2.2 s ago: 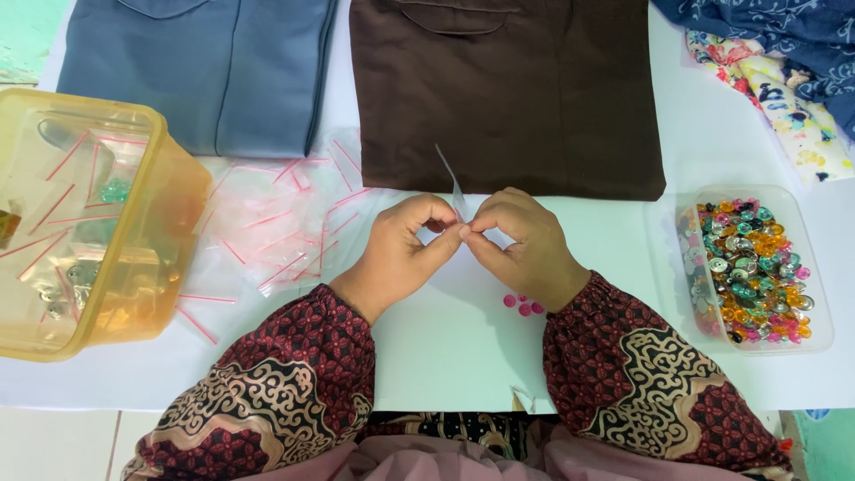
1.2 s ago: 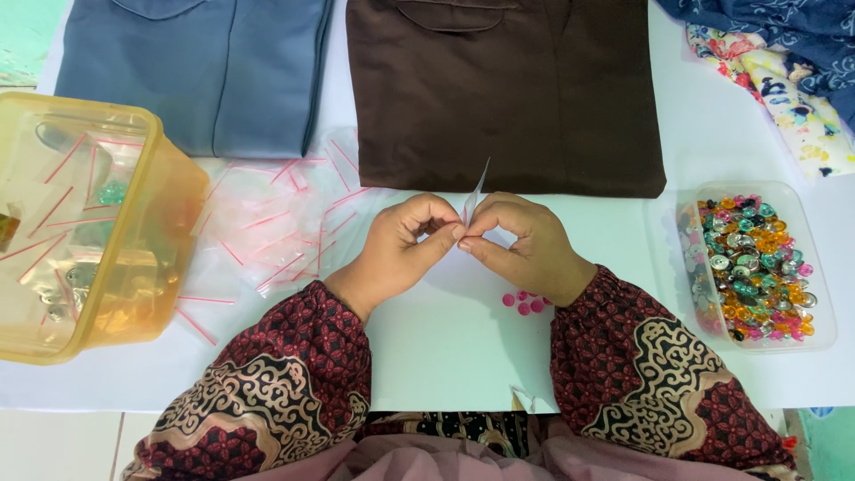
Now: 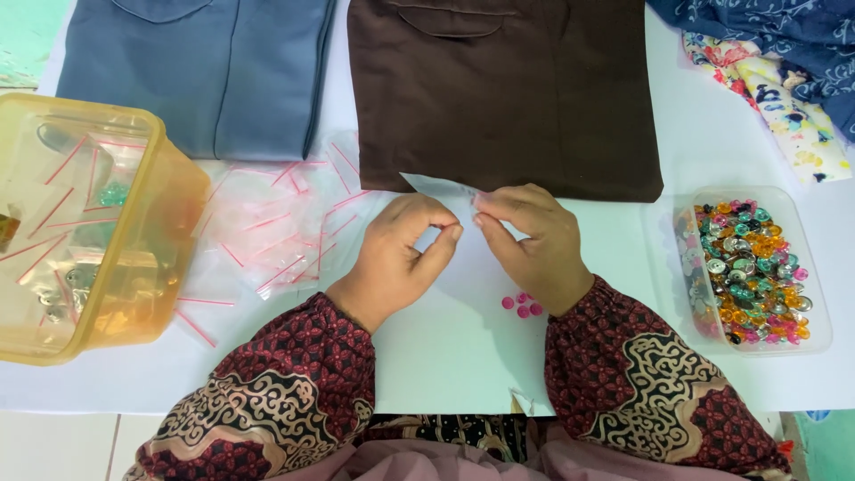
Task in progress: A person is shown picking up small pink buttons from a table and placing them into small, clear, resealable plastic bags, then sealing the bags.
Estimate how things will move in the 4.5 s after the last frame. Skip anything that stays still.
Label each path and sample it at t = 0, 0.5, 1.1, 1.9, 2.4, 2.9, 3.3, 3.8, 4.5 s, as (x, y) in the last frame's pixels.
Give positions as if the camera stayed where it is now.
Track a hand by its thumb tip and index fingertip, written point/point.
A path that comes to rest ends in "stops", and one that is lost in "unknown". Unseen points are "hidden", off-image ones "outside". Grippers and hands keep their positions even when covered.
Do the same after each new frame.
small clear zip bag: (444, 195) (472, 191) (463, 195) (461, 227) (459, 238) (457, 239) (463, 257) (398, 200) (435, 219)
pair of pink buttons: hidden (528, 282) (528, 282) (528, 282) (528, 282) (524, 271) (492, 258) (424, 217) hidden
left hand: (451, 223)/(455, 230) (431, 200)/(432, 197) (427, 196)/(411, 157) (473, 235)/(475, 197) (479, 259)/(470, 212) (475, 263)/(473, 212) (485, 283)/(487, 227) (385, 205)/(381, 149) (449, 245)/(441, 183)
right hand: (481, 213)/(473, 208) (509, 208)/(502, 199) (493, 225)/(500, 204) (478, 238)/(478, 222) (540, 278)/(523, 277) (525, 278)/(527, 282) (497, 256)/(498, 258) (534, 260)/(527, 244) (543, 291)/(551, 291)

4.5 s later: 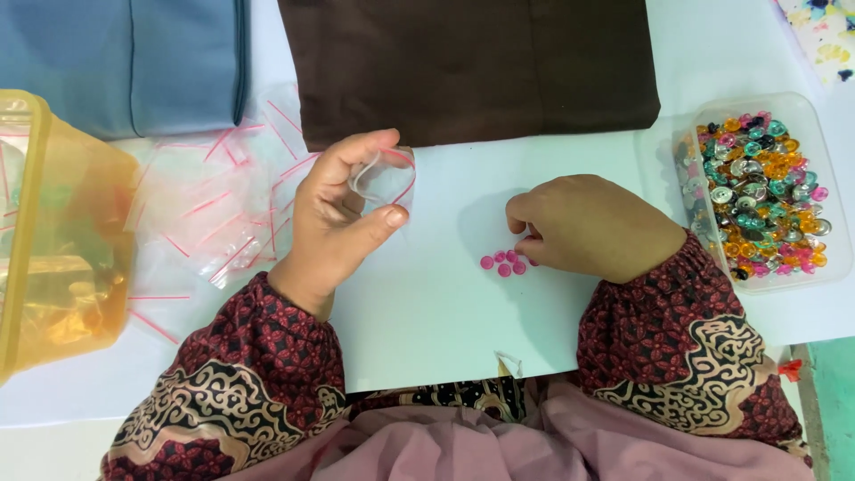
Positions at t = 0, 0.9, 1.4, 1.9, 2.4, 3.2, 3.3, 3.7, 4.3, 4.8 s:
small clear zip bag: (385, 183) (377, 176) (350, 175) (431, 230) (395, 192) (428, 225) (434, 232) (415, 219) (377, 188) (434, 238)
pink button: (542, 251) (542, 251) (536, 239) (486, 219) hidden hidden hidden hidden hidden hidden
pink button: (533, 259) (533, 259) (533, 259) (533, 259) (533, 259) (503, 209) (499, 222) (416, 223) hidden hidden
pink button: (518, 267) (518, 267) (518, 267) (518, 267) (518, 267) (518, 267) (518, 267) (518, 267) (514, 264) (486, 235)
left hand: (404, 212)/(387, 138) (384, 189)/(376, 125) (312, 157)/(356, 108) (457, 263)/(458, 194) (412, 218)/(408, 151) (453, 260)/(455, 187) (458, 268)/(463, 195) (438, 250)/(438, 178) (367, 205)/(384, 134) (460, 277)/(462, 198)
right hand: (528, 246)/(538, 245) (543, 247)/(537, 219) (548, 244)/(552, 251) (486, 229)/(493, 211) (534, 256)/(531, 238) (504, 218)/(511, 204) (501, 231)/(506, 214) (495, 233)/(497, 215) (510, 266)/(525, 268) (492, 253)/(493, 252)

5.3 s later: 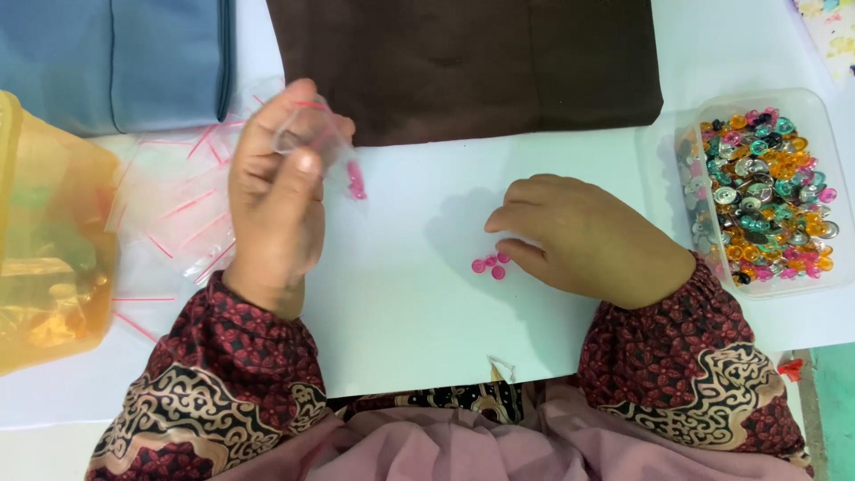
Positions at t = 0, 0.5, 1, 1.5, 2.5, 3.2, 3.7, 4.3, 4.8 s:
small clear zip bag: (325, 147) (355, 174) (435, 239) (350, 169) (436, 238) (348, 158) (438, 236) (336, 157) (421, 235)
pink button: (504, 257) (506, 255) (476, 249) hidden hidden hidden hidden hidden hidden
pink button: (498, 271) (498, 271) (498, 271) (498, 271) hidden (520, 259) (450, 242) hidden hidden
pink button: (478, 266) (478, 266) (478, 266) (478, 266) (478, 266) (478, 266) (475, 266) (472, 267) (448, 239)
left hand: (308, 158)/(302, 92) (324, 182)/(353, 114) (462, 271)/(463, 200) (335, 192)/(339, 109) (463, 273)/(466, 202) (355, 180)/(337, 106) (469, 266)/(465, 199) (347, 175)/(330, 106) (450, 257)/(448, 194)
right hand: (505, 245)/(508, 243) (516, 258)/(523, 266) (481, 256)/(483, 239) (487, 266)/(496, 261) (484, 258)/(480, 227) (522, 256)/(532, 269) (480, 257)/(471, 253) (477, 264)/(488, 276) (462, 245)/(461, 226)

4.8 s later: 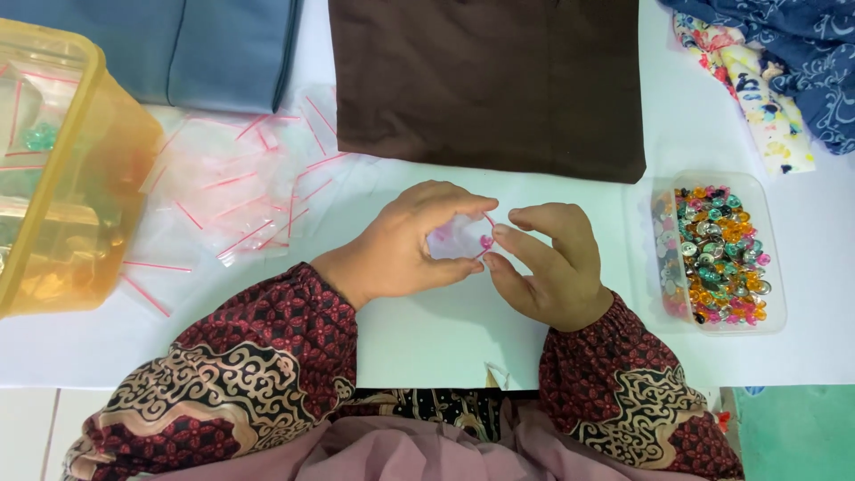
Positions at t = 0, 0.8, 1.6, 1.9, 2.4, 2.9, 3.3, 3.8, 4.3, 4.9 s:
small clear zip bag: (460, 237) (433, 181) (463, 164) (460, 169) (448, 164) (449, 171) (455, 171) (462, 172) (466, 169) (471, 171)
left hand: (479, 260)/(492, 204) (452, 215)/(420, 126) (440, 201)/(437, 178) (447, 210)/(446, 192) (431, 191)/(439, 185) (437, 203)/(442, 191) (445, 206)/(448, 198) (422, 182)/(443, 185) (431, 200)/(443, 185) (432, 198)/(448, 192)
right hand: (491, 251)/(497, 233) (424, 209)/(428, 191) (459, 202)/(459, 170) (457, 203)/(459, 181) (463, 198)/(457, 175) (471, 186)/(470, 171) (459, 197)/(465, 170) (471, 188)/(473, 169) (461, 196)/(462, 170) (464, 207)/(462, 186)

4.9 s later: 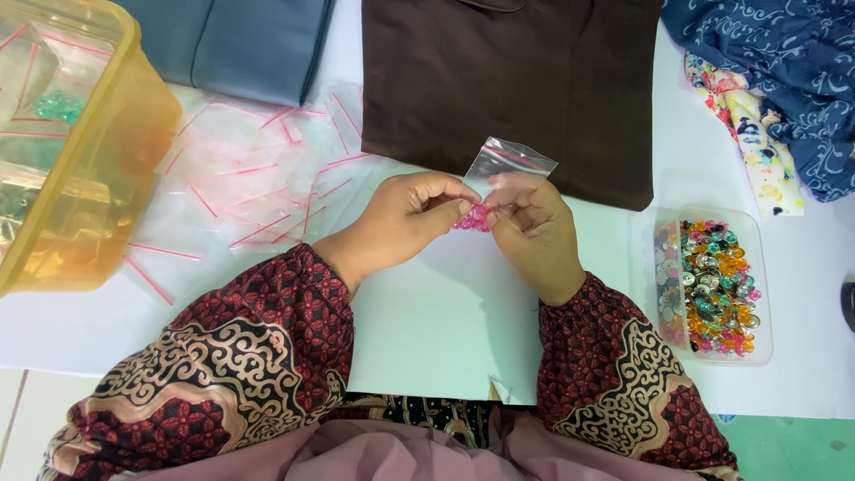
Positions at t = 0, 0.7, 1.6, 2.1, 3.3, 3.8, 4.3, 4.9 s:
small clear zip bag: (501, 182) (492, 171) stops
left hand: (461, 204)/(477, 200) (449, 193)/(466, 187) (449, 190)/(467, 181) (452, 193)/(471, 186) (452, 193)/(466, 178) (445, 188)/(464, 177) (443, 186)/(461, 179) (455, 208)/(467, 181)
right hand: (488, 215)/(490, 195) (505, 198)/(505, 162) (489, 214)/(493, 166) (489, 216)/(493, 175) (501, 197)/(501, 164) (501, 199)/(503, 163) (496, 201)/(501, 166) (492, 205)/(501, 163)

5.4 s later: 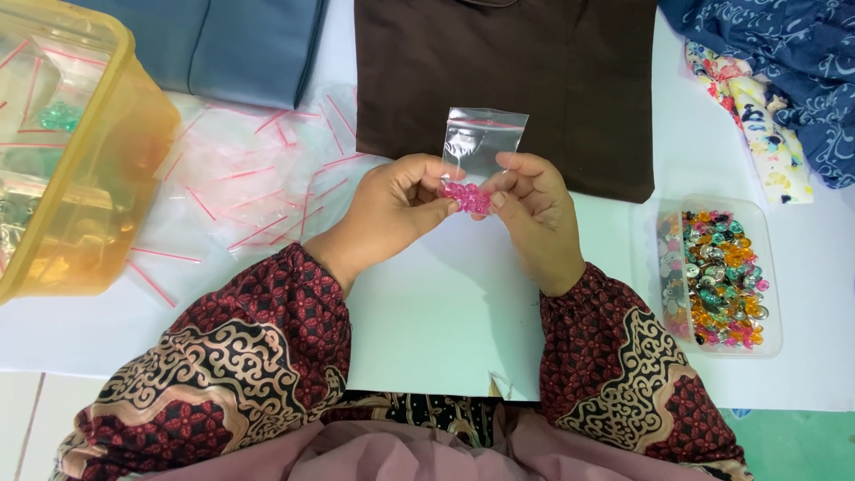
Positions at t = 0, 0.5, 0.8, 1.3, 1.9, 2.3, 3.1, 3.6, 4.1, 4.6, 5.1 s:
small clear zip bag: (480, 160) (474, 152) (478, 153) (478, 154) (474, 155) (469, 156) (475, 170) (479, 191) (480, 195) (474, 204) (476, 201)
left hand: (455, 206)/(464, 179) (451, 202)/(457, 174) (435, 195)/(457, 174) (431, 197)/(457, 173) (444, 206)/(463, 175) (443, 202)/(460, 178) (455, 208)/(470, 193) (458, 203)/(467, 196) (455, 200)/(469, 192) (442, 199)/(461, 188) (442, 200)/(462, 191)
right hand: (496, 197)/(496, 160) (488, 201)/(497, 157) (489, 202)/(498, 159) (490, 202)/(496, 159) (489, 202)/(496, 161) (488, 204)/(496, 163) (481, 207)/(489, 173) (479, 207)/(479, 200) (481, 203)/(479, 194) stops

